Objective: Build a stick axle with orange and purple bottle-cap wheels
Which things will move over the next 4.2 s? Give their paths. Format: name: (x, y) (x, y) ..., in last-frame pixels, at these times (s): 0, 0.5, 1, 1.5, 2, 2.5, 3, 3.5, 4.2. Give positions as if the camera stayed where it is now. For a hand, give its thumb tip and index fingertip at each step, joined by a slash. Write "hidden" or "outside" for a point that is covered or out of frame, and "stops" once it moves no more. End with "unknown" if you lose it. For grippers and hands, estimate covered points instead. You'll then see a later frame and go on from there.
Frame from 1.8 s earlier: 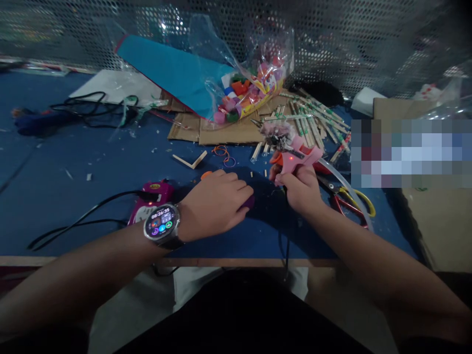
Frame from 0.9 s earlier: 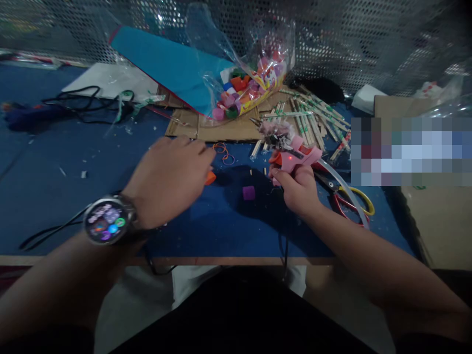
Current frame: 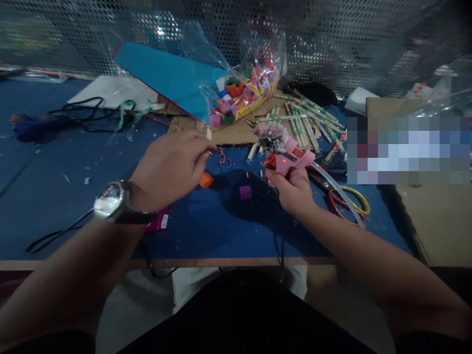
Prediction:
pink hot glue gun: (286, 153) (293, 163) (292, 168) (296, 163) (329, 141) (306, 171) (300, 182) (295, 176) (315, 159)
L-shaped wooden stick assembly: (209, 138) (242, 188) (240, 182) (248, 175) (250, 167) (246, 165) (274, 229) (274, 231) (260, 194)
left hand: (208, 153)/(214, 151) (244, 191)/(241, 175) (249, 197)/(237, 158) (254, 194)/(249, 191) (233, 183)/(239, 180) (223, 174)/(231, 170) (245, 216)/(258, 221) (247, 220)/(260, 227) (238, 194)/(245, 197)
right hand: (263, 170)/(265, 162) (254, 187)/(254, 176) (251, 192)/(253, 182) (252, 191)/(262, 172) (318, 152)/(293, 160) (293, 191)/(287, 188) (261, 214)/(264, 203) (260, 219)/(269, 201) (283, 174)/(286, 168)

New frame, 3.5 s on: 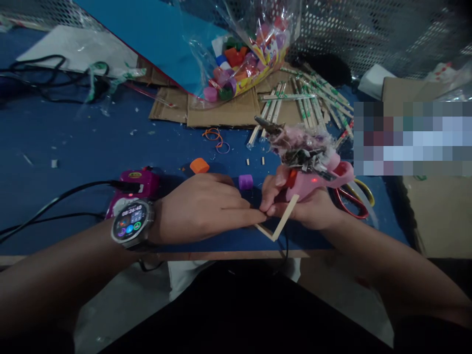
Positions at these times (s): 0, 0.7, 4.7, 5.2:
pink hot glue gun: (310, 165) (332, 146) (313, 172) (311, 172)
L-shaped wooden stick assembly: (280, 227) (264, 185) (246, 146) (245, 145)
left hand: (249, 215)/(263, 222) (239, 185)/(247, 188) (224, 164)/(232, 164) (224, 163)/(231, 161)
right hand: (265, 215)/(275, 194) (292, 162)/(293, 156) (283, 189)/(282, 185) (282, 191)/(281, 187)

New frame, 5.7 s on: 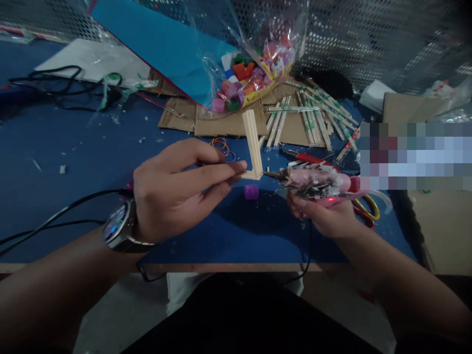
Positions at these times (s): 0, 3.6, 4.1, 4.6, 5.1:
pink hot glue gun: (319, 184) (326, 178) (279, 172) (340, 152) (322, 192)
L-shaped wooden stick assembly: (254, 157) (233, 127) (203, 98) (253, 158) (240, 142)
purple bottle cap: (251, 192) (251, 192) (251, 192) (285, 174) (274, 218)
left hand: (233, 175)/(243, 174) (230, 158)/(223, 160) (212, 137)/(207, 141) (237, 171)/(239, 174) (228, 163)/(229, 159)
right hand: (290, 201)/(290, 201) (291, 194)/(289, 199) (250, 204)/(250, 177) (278, 186)/(302, 167) (273, 233)/(269, 204)

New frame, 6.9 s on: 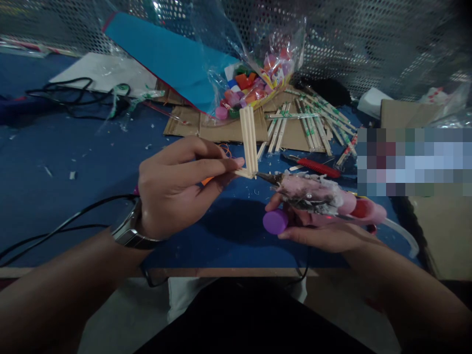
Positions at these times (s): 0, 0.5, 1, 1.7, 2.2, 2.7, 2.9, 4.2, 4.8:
pink hot glue gun: (323, 200) (324, 197) (324, 196) (317, 192) (365, 177) (362, 186) (361, 187) (347, 188) (348, 188)
L-shaped wooden stick assembly: (250, 155) (250, 155) (250, 156) (252, 161) (263, 172) (272, 186) stops
purple bottle cap: (275, 221) (277, 220) (278, 222) (280, 224) (302, 195) (291, 197) (288, 201) (282, 206) (282, 205)
left hand: (233, 168)/(238, 169) (233, 168)/(240, 167) (233, 167)/(238, 167) (230, 163)/(237, 167) (238, 183)/(250, 182) (248, 199)/(253, 200) (249, 201)/(249, 204) (250, 203)/(250, 207) (251, 204)/(251, 206)
right hand: (274, 238)/(257, 204) (275, 238)/(260, 199) (276, 239)/(264, 203) (281, 242)/(302, 220) (288, 209)/(317, 194) (282, 206)/(309, 200) (280, 210)/(307, 205) (280, 211)/(299, 206) (278, 210)/(302, 205)

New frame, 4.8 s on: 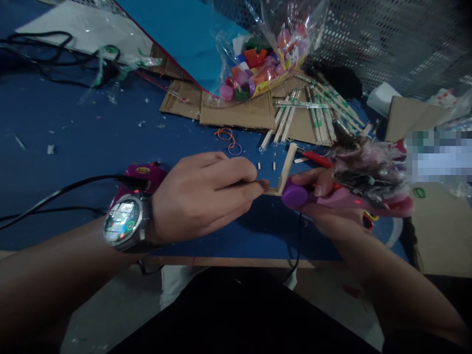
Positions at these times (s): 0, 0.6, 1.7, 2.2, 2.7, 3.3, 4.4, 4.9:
pink hot glue gun: (364, 183) (366, 183) (366, 184) (368, 179) (354, 169) (340, 163) (314, 126) (332, 105)
L-shaped wooden stick assembly: (284, 179) (284, 180) (283, 180) (282, 176) (277, 166) (260, 106) (185, 56) (205, 93)
purple bottle cap: (294, 197) (294, 197) (293, 197) (293, 190) (292, 179) (266, 132) outside (168, 90)
left hand: (259, 194)/(258, 196) (257, 194)/(257, 198) (259, 197)/(254, 202) (254, 192)/(260, 196) (251, 181)/(267, 179) (255, 162)/(246, 149) (212, 92)/(206, 110) (244, 139)/(237, 128)
right hand: (283, 202)/(310, 198) (283, 199)/(310, 198) (282, 199)/(310, 200) (283, 200)/(309, 193) (303, 195)/(310, 183) (299, 173)/(298, 169) (266, 138)/(272, 132) (226, 136)/(266, 115)

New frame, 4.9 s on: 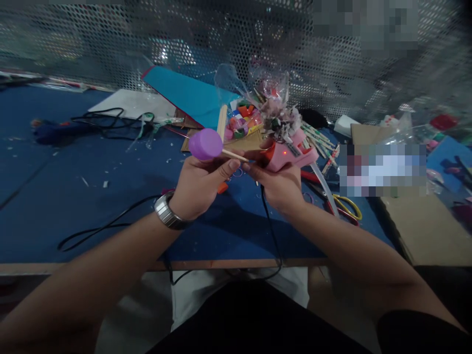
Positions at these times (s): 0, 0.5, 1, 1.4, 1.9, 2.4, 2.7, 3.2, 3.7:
pink hot glue gun: (288, 144) (321, 149) (306, 183) (298, 205) (287, 208) (320, 172) (304, 177) (304, 182) (293, 183)
L-shaped wooden stick assembly: (223, 144) (253, 156) (252, 193) (252, 201) (247, 193) (244, 176) (253, 190) (254, 192) (258, 191)
purple bottle cap: (206, 145) (241, 168) (242, 202) (241, 208) (239, 197) (238, 184) (246, 195) (249, 199) (262, 201)
left hand: (245, 164)/(240, 158) (248, 167)/(242, 157) (260, 175)/(251, 174) (254, 179)/(230, 195) (245, 175)/(223, 193) (230, 153)/(218, 178) (242, 164)/(226, 188) (244, 166)/(228, 190) (259, 166)/(237, 193)
right hand: (236, 163)/(256, 150) (272, 165)/(280, 158) (271, 189)/(276, 184) (282, 198)/(276, 197) (282, 208)/(274, 196) (288, 185)/(291, 186) (274, 193)/(283, 194) (274, 199)/(284, 200) (268, 206)/(276, 198)

